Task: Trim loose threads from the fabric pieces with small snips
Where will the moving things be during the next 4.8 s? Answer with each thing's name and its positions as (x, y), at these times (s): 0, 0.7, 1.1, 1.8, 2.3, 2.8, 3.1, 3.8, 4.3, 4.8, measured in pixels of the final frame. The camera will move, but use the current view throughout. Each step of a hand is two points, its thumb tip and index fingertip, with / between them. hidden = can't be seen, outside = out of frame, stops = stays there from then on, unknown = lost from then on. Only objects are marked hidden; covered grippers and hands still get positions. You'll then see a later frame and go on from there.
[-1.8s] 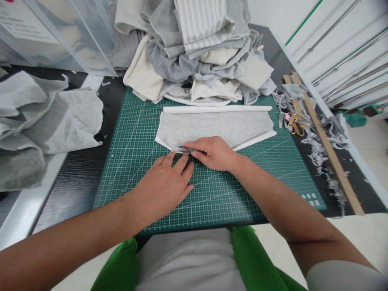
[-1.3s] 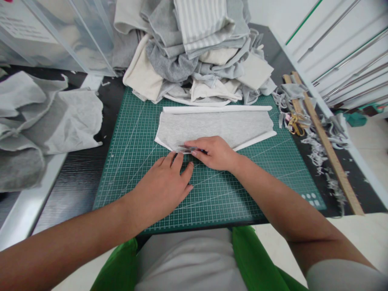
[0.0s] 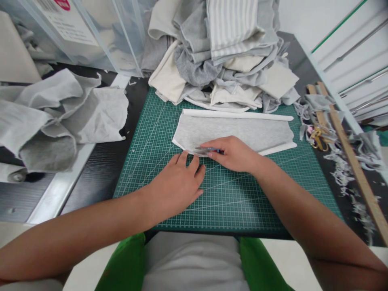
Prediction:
blue thread snips: (208, 150) (205, 149) (203, 150) (197, 154) (196, 155) (196, 153) stops
right hand: (209, 153)/(197, 148) (204, 154)/(193, 149) (203, 154)/(191, 148) (200, 155)/(191, 150) (200, 155)/(192, 154) (200, 154)/(190, 150) (199, 155)/(189, 151) (197, 152)/(190, 152) (198, 153)/(189, 149) (198, 153)/(189, 148)

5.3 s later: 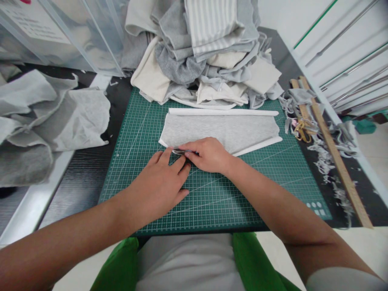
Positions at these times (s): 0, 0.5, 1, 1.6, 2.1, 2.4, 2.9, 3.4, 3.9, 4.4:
blue thread snips: (185, 151) (188, 150) (185, 148) (182, 151) (181, 152) (181, 152) (213, 141) (216, 148) (199, 166) (203, 168)
left hand: (187, 187)/(190, 164) (187, 188)/(190, 165) (187, 188)/(190, 164) (187, 188)/(191, 165) (187, 188)/(191, 165) (187, 188)/(191, 164) (186, 186)/(190, 166) (195, 174)/(199, 164) (198, 167)/(198, 173) (195, 163)/(197, 168)
right hand: (186, 153)/(178, 148) (186, 152)/(178, 147) (185, 152)/(175, 146) (184, 151)/(177, 151) (184, 151)/(177, 151) (184, 151)/(176, 151) (211, 144)/(203, 135) (215, 158)/(208, 134) (200, 187)/(201, 143) (198, 182)/(191, 156)

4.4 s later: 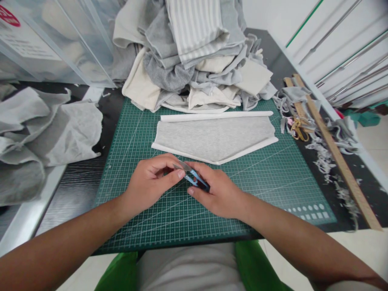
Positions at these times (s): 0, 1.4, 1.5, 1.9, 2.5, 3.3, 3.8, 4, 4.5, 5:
blue thread snips: (194, 176) (190, 169) (190, 168) (188, 165) (190, 167) (193, 169) (208, 174) (207, 161) (212, 151) (195, 160)
left hand: (185, 172)/(187, 177) (195, 193)/(194, 196) (195, 193)/(196, 196) (192, 191)/(191, 191) (194, 192)/(192, 194) (194, 194)/(192, 196) (190, 184)/(191, 185) (176, 161)/(179, 154) (176, 165)/(178, 156) (177, 168)/(177, 162)
right hand: (191, 191)/(183, 164) (190, 184)/(191, 184) (191, 184)/(190, 184) (192, 192)/(188, 184) (193, 193)/(188, 185) (194, 192)/(194, 186) (197, 179)/(196, 177) (207, 163)/(204, 156) (208, 153)/(215, 154) (201, 163)/(196, 153)

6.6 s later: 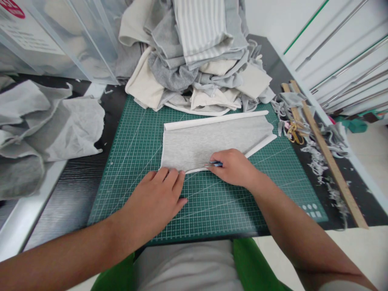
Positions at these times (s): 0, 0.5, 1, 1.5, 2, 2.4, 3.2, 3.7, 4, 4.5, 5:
blue thread snips: (213, 164) (197, 165) (194, 158) (193, 163) (193, 169) (192, 169) (192, 169) (185, 172) (183, 172) (181, 172) (180, 174)
right hand: (209, 164)/(212, 168) (195, 165)/(190, 161) (187, 165)/(189, 156) (187, 175)/(189, 157) (190, 175)/(190, 167) (188, 175)/(187, 167) (188, 175)/(187, 167) (186, 175)/(183, 168) (184, 177)/(183, 169) (187, 178)/(182, 171) (189, 179)/(180, 170)

